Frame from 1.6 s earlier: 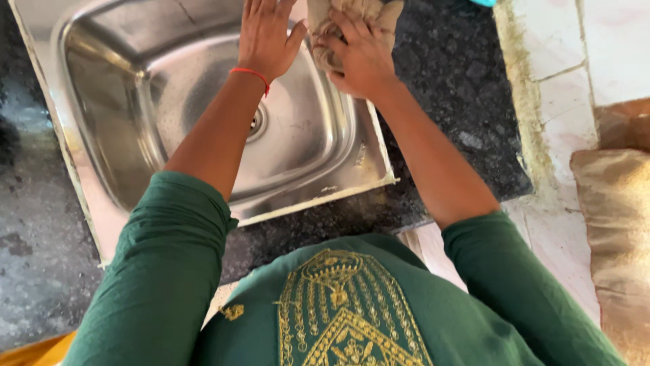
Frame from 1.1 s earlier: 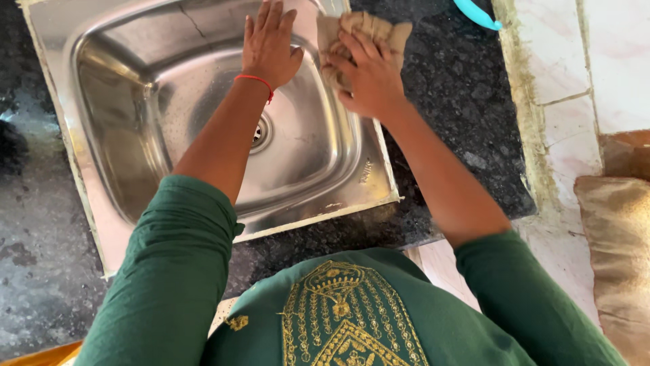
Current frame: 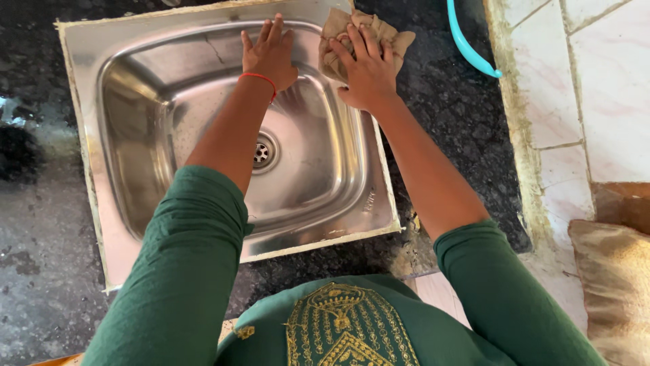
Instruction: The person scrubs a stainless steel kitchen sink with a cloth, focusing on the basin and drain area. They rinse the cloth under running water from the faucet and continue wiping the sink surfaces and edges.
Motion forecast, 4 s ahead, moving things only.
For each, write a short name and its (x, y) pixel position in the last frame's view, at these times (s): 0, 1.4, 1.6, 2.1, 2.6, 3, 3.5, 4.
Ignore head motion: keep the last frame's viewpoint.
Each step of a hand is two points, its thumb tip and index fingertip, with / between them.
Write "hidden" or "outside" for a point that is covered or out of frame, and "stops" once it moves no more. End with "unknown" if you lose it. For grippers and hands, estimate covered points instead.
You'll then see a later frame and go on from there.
brown cloth: (364, 46) (354, 2) outside outside outside outside outside outside
left hand: (291, 71)/(289, 30) (274, 54)/outside (274, 55)/outside (281, 64)/(272, 7) (203, 46)/outside (211, 61)/outside (204, 62)/outside (177, 64)/outside
right hand: (342, 93)/(334, 45) (329, 43)/outside (320, 20)/outside (284, 23)/outside (316, 35)/outside (301, 30)/outside (275, 36)/outside (295, 38)/outside

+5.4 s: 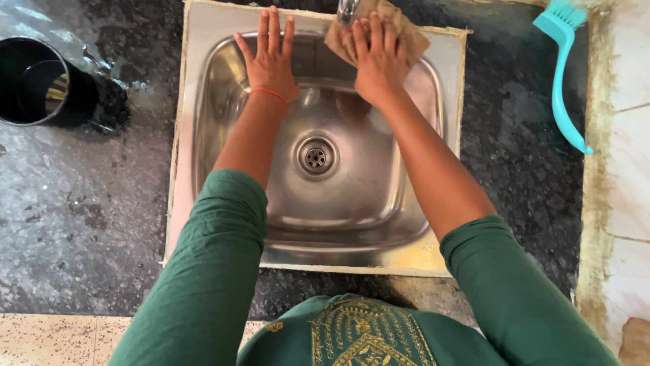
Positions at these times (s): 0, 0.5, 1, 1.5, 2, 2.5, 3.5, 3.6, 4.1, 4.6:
brown cloth: (377, 36) (434, 49) (385, 40) (417, 47) (369, 36) (438, 54) (399, 48) (361, 37) (406, 44) (299, 25)
left hand: (291, 81)/(288, 16) (298, 81)/(295, 13) (293, 82)/(292, 16) (304, 88)/(291, 18) (284, 78)/(278, 19) (240, 95)/(237, 32) (244, 93)/(239, 31) stops
right hand: (367, 68)/(361, 22) (403, 63)/(418, 23) (367, 54)/(369, 20) (388, 55)/(402, 24) (356, 56)/(353, 18) (413, 72)/(426, 33) (380, 66)/(386, 31) (350, 64)/(348, 32) (387, 66)/(385, 27) (295, 54)/(281, 17)

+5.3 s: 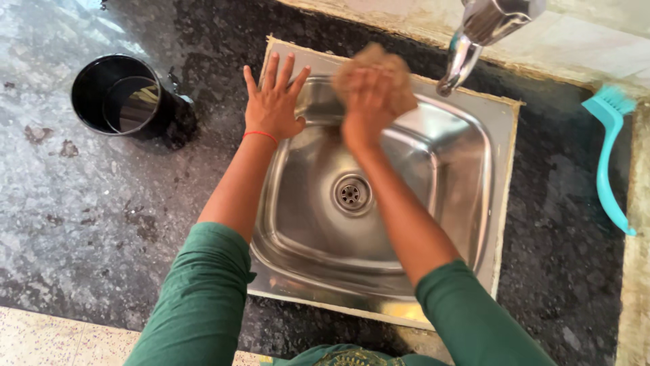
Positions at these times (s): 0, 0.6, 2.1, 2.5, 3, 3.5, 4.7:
brown cloth: (374, 81) (472, 116) (285, 69) (368, 73) (353, 66) (384, 79) (279, 78)
left hand: (301, 122)/(305, 67) (293, 114)/(290, 71) (273, 93)/(255, 55) (280, 94)/(259, 59) (284, 99)/(264, 65) (281, 97)/(261, 64) (264, 87)/(248, 54)
right hand: (359, 96)/(363, 69) (445, 138)/(463, 92) (283, 107)/(269, 69) (371, 106)/(363, 68) (354, 93)/(345, 61) (389, 109)/(375, 76) (290, 104)/(267, 73)

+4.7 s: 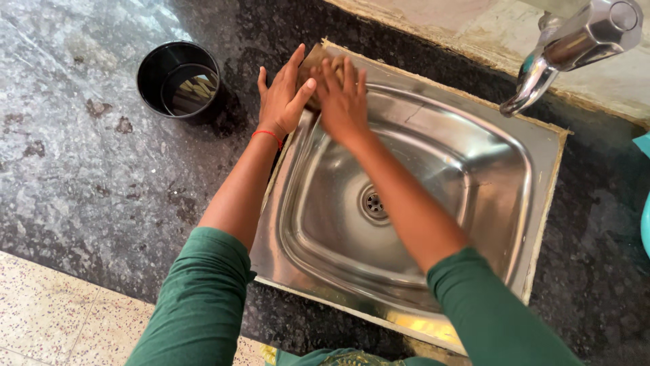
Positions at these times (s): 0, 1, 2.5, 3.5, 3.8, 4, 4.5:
brown cloth: (325, 74) (333, 70) (324, 90) (299, 208) (303, 154) (310, 129) (297, 179)
left hand: (313, 81)/(300, 47) (316, 85)/(312, 59) (309, 121)/(304, 95) (294, 179)/(293, 151) (287, 184)/(283, 156) (286, 177)/(281, 151) (281, 185)/(284, 155)
right hand: (332, 100)/(314, 68) (320, 88)/(316, 61) (320, 116)/(312, 88) (299, 221)/(287, 196) (312, 184)/(297, 152) (320, 162)/(305, 126) (316, 205)/(292, 175)

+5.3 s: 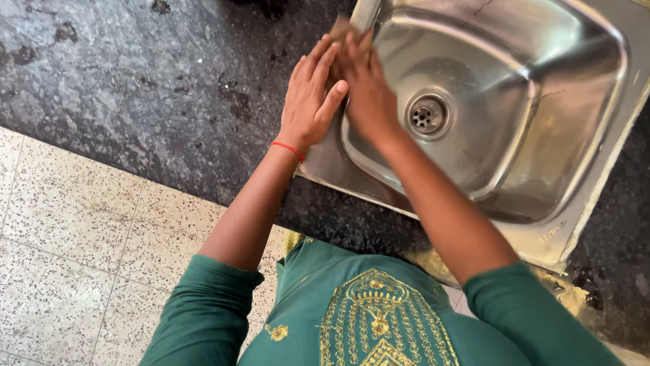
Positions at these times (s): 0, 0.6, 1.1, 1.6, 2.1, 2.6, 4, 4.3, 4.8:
brown cloth: (347, 46) (344, 66) (343, 120) (345, 74) (353, 8) (321, 145) (343, 95) (326, 169) (369, 187)
left hand: (343, 83)/(333, 44) (338, 83)/(323, 42) (341, 83)/(328, 44) (337, 82)/(325, 42) (333, 81)/(321, 39) (320, 81)/(332, 56) (318, 94)/(331, 67) (353, 119)/(350, 88) (362, 127)/(351, 96)
right hand: (347, 84)/(340, 43) (349, 110)/(336, 72) (351, 139)/(331, 104) (353, 107)/(337, 67) (370, 47)/outside (340, 164)/(310, 147) (308, 135)/(315, 87) (330, 177)/(321, 154) (370, 201)/(361, 184)

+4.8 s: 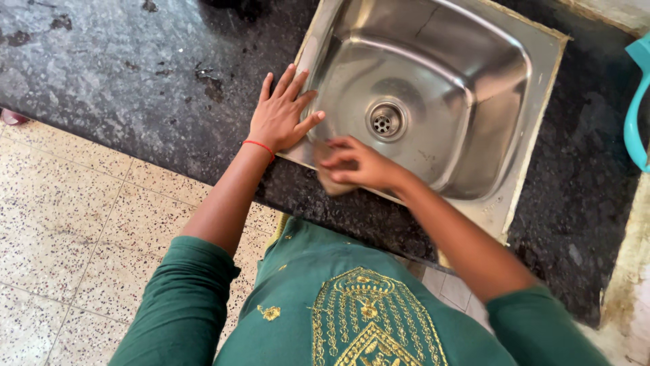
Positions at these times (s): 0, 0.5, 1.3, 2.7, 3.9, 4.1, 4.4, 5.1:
brown cloth: (333, 168) (393, 186) (412, 194) (349, 169) (389, 193) (335, 173) (422, 194) (411, 186)
left hand: (323, 114)/(313, 92) (332, 130)/(326, 110) (333, 124)/(325, 112) (343, 125)/(335, 119) (344, 132)/(334, 126) (354, 124)/(345, 123) (362, 138)/(351, 131) (361, 132)/(348, 127)
right hand: (335, 180)/(327, 167) (388, 195)/(378, 175) (403, 201)/(398, 183) (347, 176)/(348, 157) (382, 197)/(380, 180) (330, 173)/(328, 153) (409, 199)/(405, 182) (400, 191)/(396, 175)

